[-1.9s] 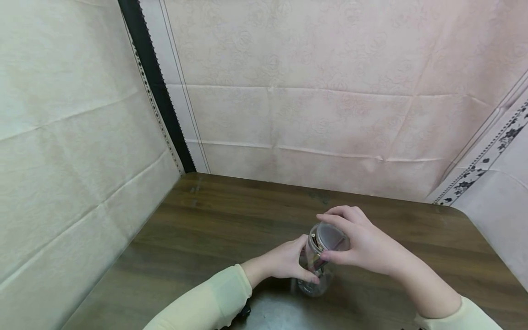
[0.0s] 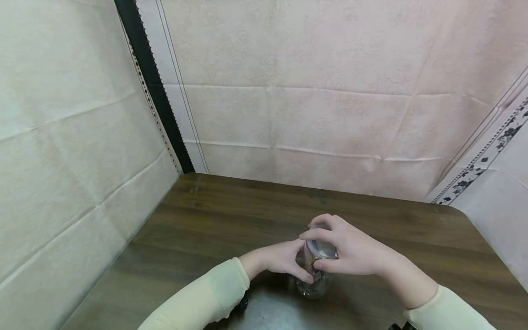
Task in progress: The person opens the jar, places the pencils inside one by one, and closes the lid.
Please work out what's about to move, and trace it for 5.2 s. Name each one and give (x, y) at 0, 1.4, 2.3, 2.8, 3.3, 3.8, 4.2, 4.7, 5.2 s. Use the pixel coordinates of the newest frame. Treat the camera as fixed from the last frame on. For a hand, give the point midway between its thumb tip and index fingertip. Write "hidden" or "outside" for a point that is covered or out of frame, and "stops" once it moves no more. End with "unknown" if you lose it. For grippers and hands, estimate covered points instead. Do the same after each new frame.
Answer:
clear plastic jar lid: (322, 246) (319, 246) (315, 239) (314, 243) (316, 246) (317, 236) (315, 243) (316, 250) (320, 246)
left hand: (317, 259) (318, 267) (317, 254) (320, 251) (324, 255) (326, 248) (319, 254) (318, 264) (327, 255)
right hand: (307, 251) (303, 250) (301, 237) (295, 236) (300, 248) (301, 233) (299, 247) (301, 262) (306, 248)

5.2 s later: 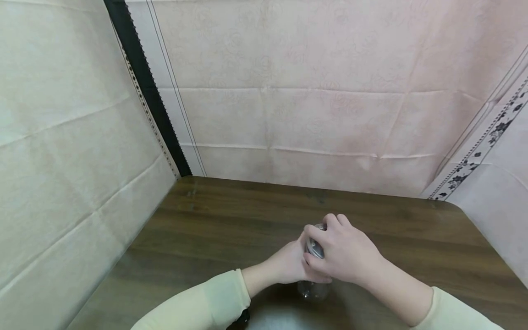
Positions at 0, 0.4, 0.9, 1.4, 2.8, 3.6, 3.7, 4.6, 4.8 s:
clear plastic jar: (317, 273) (317, 271) (317, 272) (319, 274) (320, 274) (315, 258) stops
right hand: (307, 247) (310, 226) (311, 250) (312, 249) (313, 231) (308, 238) (308, 237) (311, 253) (310, 255)

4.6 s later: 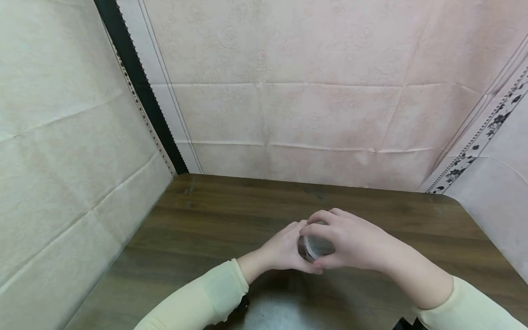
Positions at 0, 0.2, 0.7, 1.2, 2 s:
clear plastic jar: (311, 256) (311, 256) (312, 258) (314, 258) (317, 266)
right hand: (307, 251) (307, 252) (312, 258) (316, 232) (317, 221)

